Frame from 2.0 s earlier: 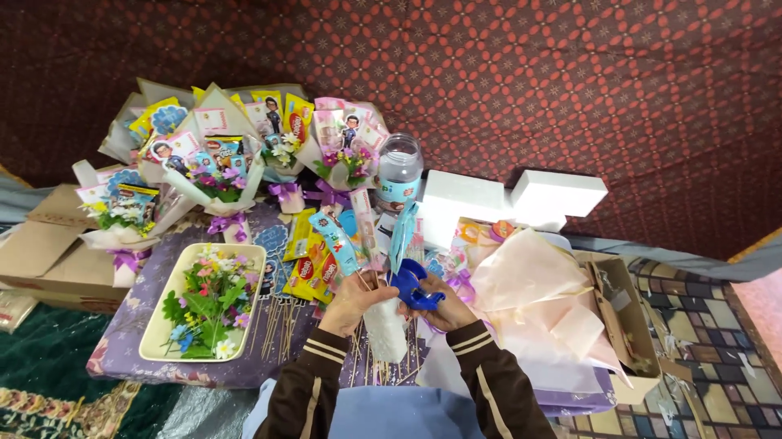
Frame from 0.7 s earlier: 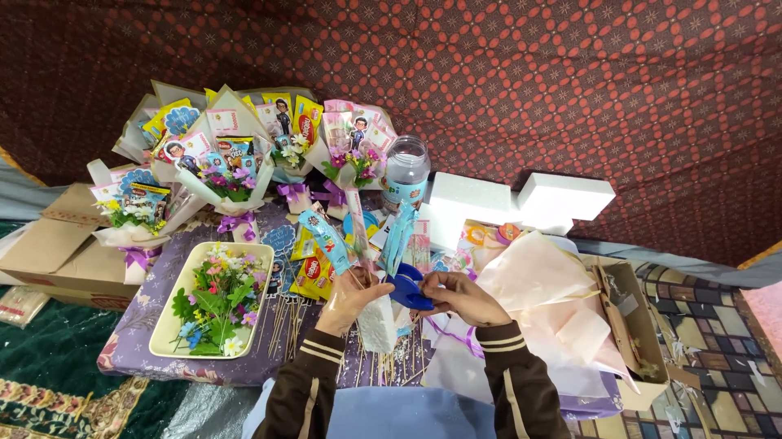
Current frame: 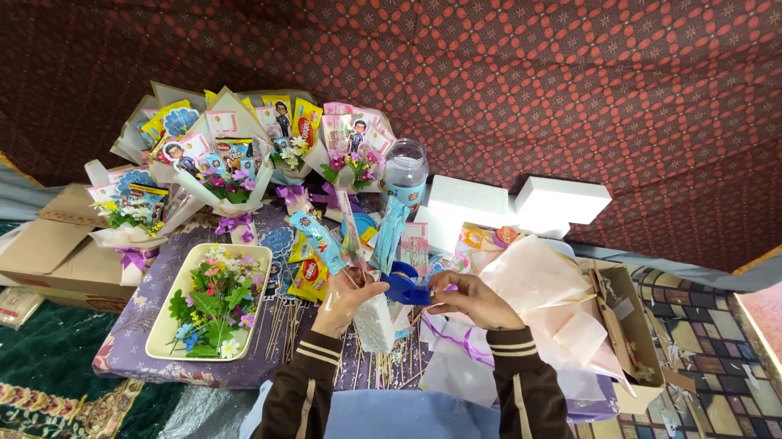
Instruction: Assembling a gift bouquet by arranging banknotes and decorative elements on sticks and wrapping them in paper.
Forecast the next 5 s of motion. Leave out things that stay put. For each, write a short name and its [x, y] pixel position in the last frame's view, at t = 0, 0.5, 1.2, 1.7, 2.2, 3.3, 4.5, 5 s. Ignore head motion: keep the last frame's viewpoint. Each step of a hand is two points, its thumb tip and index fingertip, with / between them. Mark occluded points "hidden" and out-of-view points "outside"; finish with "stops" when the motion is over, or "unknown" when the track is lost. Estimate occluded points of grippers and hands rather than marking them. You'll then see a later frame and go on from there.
foam block bouquet with banknote and blue snacks on sticks: [367, 280] [370, 281] [374, 281] [386, 279] stops
blue tape dispenser: [406, 285] [409, 286] [413, 282] [421, 335] stops
left hand: [389, 289]/[370, 277] [390, 289]/[376, 272] [397, 286]/[382, 267] [389, 275]/[391, 294] [391, 274]/[388, 292] [394, 275]/[391, 290] [391, 275]/[381, 286] [363, 266]/[376, 267]
right hand: [437, 293]/[440, 296] [441, 305]/[434, 287] [424, 299]/[434, 253] [445, 282]/[444, 259] [410, 269]/[448, 243] [417, 283]/[452, 222] [413, 272]/[466, 224] [407, 269]/[467, 227]

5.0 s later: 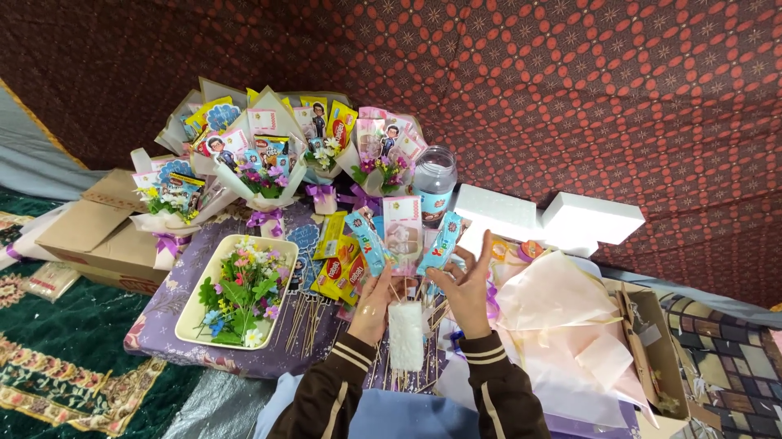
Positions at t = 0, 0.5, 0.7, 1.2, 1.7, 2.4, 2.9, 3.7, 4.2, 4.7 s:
left hand: [387, 265]/[399, 268] [389, 269]/[397, 266] [392, 270]/[400, 268] [393, 269]/[401, 268] [403, 277]/[413, 274] [403, 276]/[412, 271] [396, 272]/[402, 281] [418, 278]/[407, 272] [419, 284]/[403, 277] [430, 284]/[410, 274]
right hand: [431, 273]/[494, 236] [421, 277]/[474, 246] [422, 278]/[469, 246] [494, 252]/[545, 242] [418, 280]/[430, 235] [414, 278]/[421, 232] [423, 265]/[451, 226] [420, 286]/[428, 272] [416, 290]/[424, 277] [477, 307]/[471, 303]

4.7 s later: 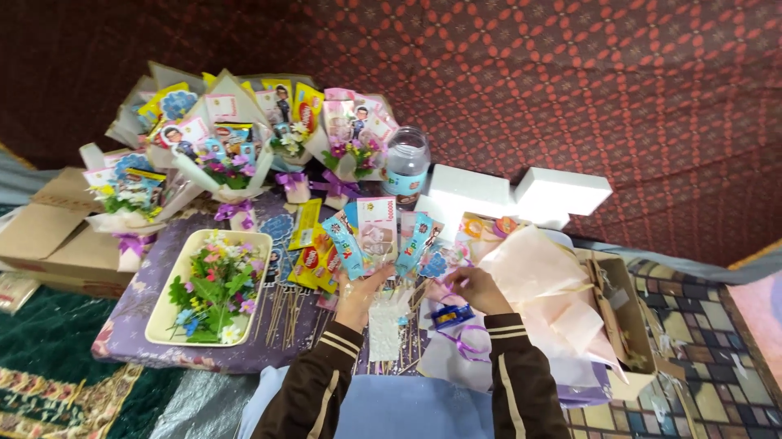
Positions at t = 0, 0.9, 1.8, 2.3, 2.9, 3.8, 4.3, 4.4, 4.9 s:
foam block bouquet with banknote and blue snacks on sticks: [381, 276] [394, 287] [380, 283] [376, 280] [379, 280] [391, 288] [392, 294] [392, 294] [385, 292]
blue tape dispenser: [451, 316] [453, 298] [428, 294] [418, 285] [411, 289] [422, 316] stops
left hand: [403, 270]/[383, 262] [405, 286]/[397, 277] [392, 284]/[385, 275] [386, 274]/[375, 273] [387, 273]/[377, 273] [411, 277]/[392, 276] [407, 284]/[390, 274] [406, 284]/[391, 275] [401, 281]/[388, 273]
right hand: [453, 289]/[447, 285] [429, 299]/[431, 293] [429, 278]/[436, 288] [425, 288]/[428, 288] [424, 293]/[419, 282] [435, 305]/[438, 269] [413, 286]/[422, 259] [410, 284]/[415, 259] [447, 257]/[472, 228]

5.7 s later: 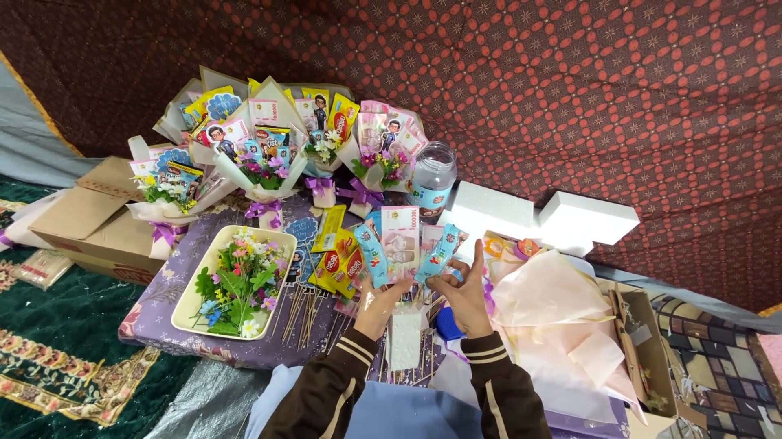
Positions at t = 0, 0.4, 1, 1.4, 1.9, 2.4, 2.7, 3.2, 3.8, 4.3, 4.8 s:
foam block bouquet with banknote and blue snacks on sticks: [402, 288] [399, 289] [396, 293] [398, 294] [395, 293] [397, 293] [395, 289] [408, 282] [417, 281] [419, 282] [424, 279]
left hand: [420, 279]/[404, 272] [424, 277]/[402, 273] [414, 281]/[404, 273] [416, 281]/[403, 271] [416, 281]/[402, 270] [410, 278]/[398, 272] [408, 276]/[401, 274] [414, 270]/[405, 281] [413, 272]/[401, 270] [411, 274]/[402, 274] [429, 294]/[418, 278]
right hand: [429, 282]/[483, 246] [429, 283]/[485, 242] [423, 285]/[443, 240] [417, 282]/[422, 247] [413, 279]/[399, 263] [406, 279]/[418, 250] [409, 278]/[444, 242] [419, 281]/[429, 276] [426, 274]/[433, 273] [427, 275]/[434, 275] [436, 270]/[442, 272]

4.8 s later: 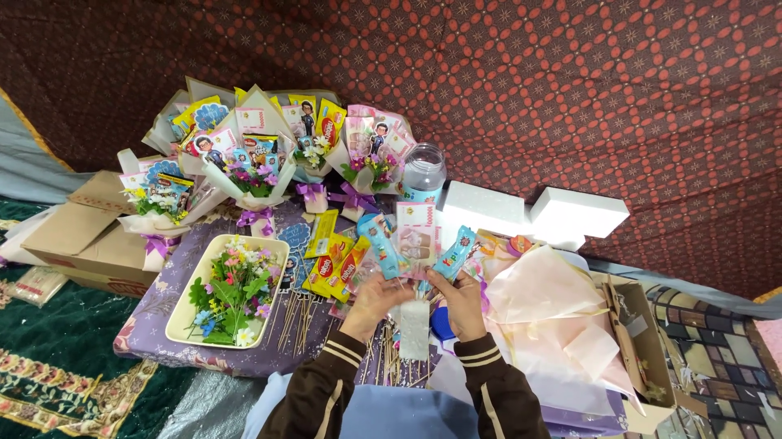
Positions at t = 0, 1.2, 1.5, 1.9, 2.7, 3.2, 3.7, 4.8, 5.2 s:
foam block bouquet with banknote and blue snacks on sticks: [414, 279] [402, 268] [410, 262] [367, 245] [325, 242] [348, 249] [365, 250] stops
pink banknote on a stick: [423, 245] [423, 245] [423, 245] [423, 245] [423, 245] [423, 245] [423, 245] [436, 224] [459, 232]
left hand: [419, 294]/[408, 278] [395, 271]/[390, 261] [413, 294]/[410, 269] [372, 277]/[367, 251] [333, 269]/[326, 248] [354, 276]/[349, 255] [370, 280]/[365, 257] [367, 276]/[363, 256] [373, 276]/[369, 255]
right hand: [425, 270]/[432, 271] [401, 316]/[410, 275] [406, 304]/[413, 277] [439, 278]/[439, 273] [420, 289]/[431, 274] [387, 313]/[388, 296] [417, 295]/[410, 288] [429, 281]/[428, 281] [449, 285]/[446, 287]

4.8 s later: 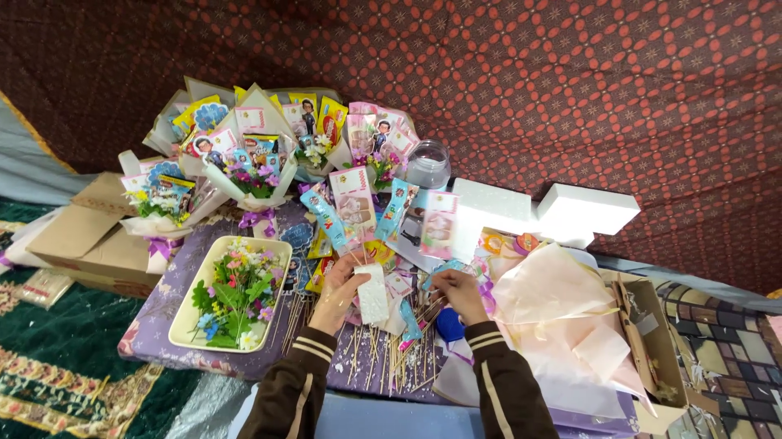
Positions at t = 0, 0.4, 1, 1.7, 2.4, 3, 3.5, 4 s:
foam block bouquet with banknote and blue snacks on sticks: [364, 249] [369, 248] [370, 250] [352, 245] [347, 247] [332, 242] [347, 247] [331, 241]
pink banknote on a stick: [439, 223] [461, 230] [414, 257] [412, 246] [412, 246] [412, 246] [412, 246] [422, 226]
light blue snack packet on a stick: [409, 321] [409, 321] [409, 321] [426, 284] [413, 291] [408, 301] [415, 300] [415, 300]
left hand: [370, 276]/[365, 256] [376, 277]/[372, 255] [377, 276]/[372, 253] [357, 270]/[354, 250] [350, 276]/[348, 253] [340, 268]/[336, 247] [354, 276]/[349, 253] [341, 266]/[333, 246]
right hand: [433, 280]/[432, 280] [454, 285]/[450, 286] [410, 311]/[409, 311] [424, 289]/[432, 278] [417, 302]/[418, 287] [421, 299]/[418, 290] [419, 279]/[427, 281] [432, 269]/[437, 276]

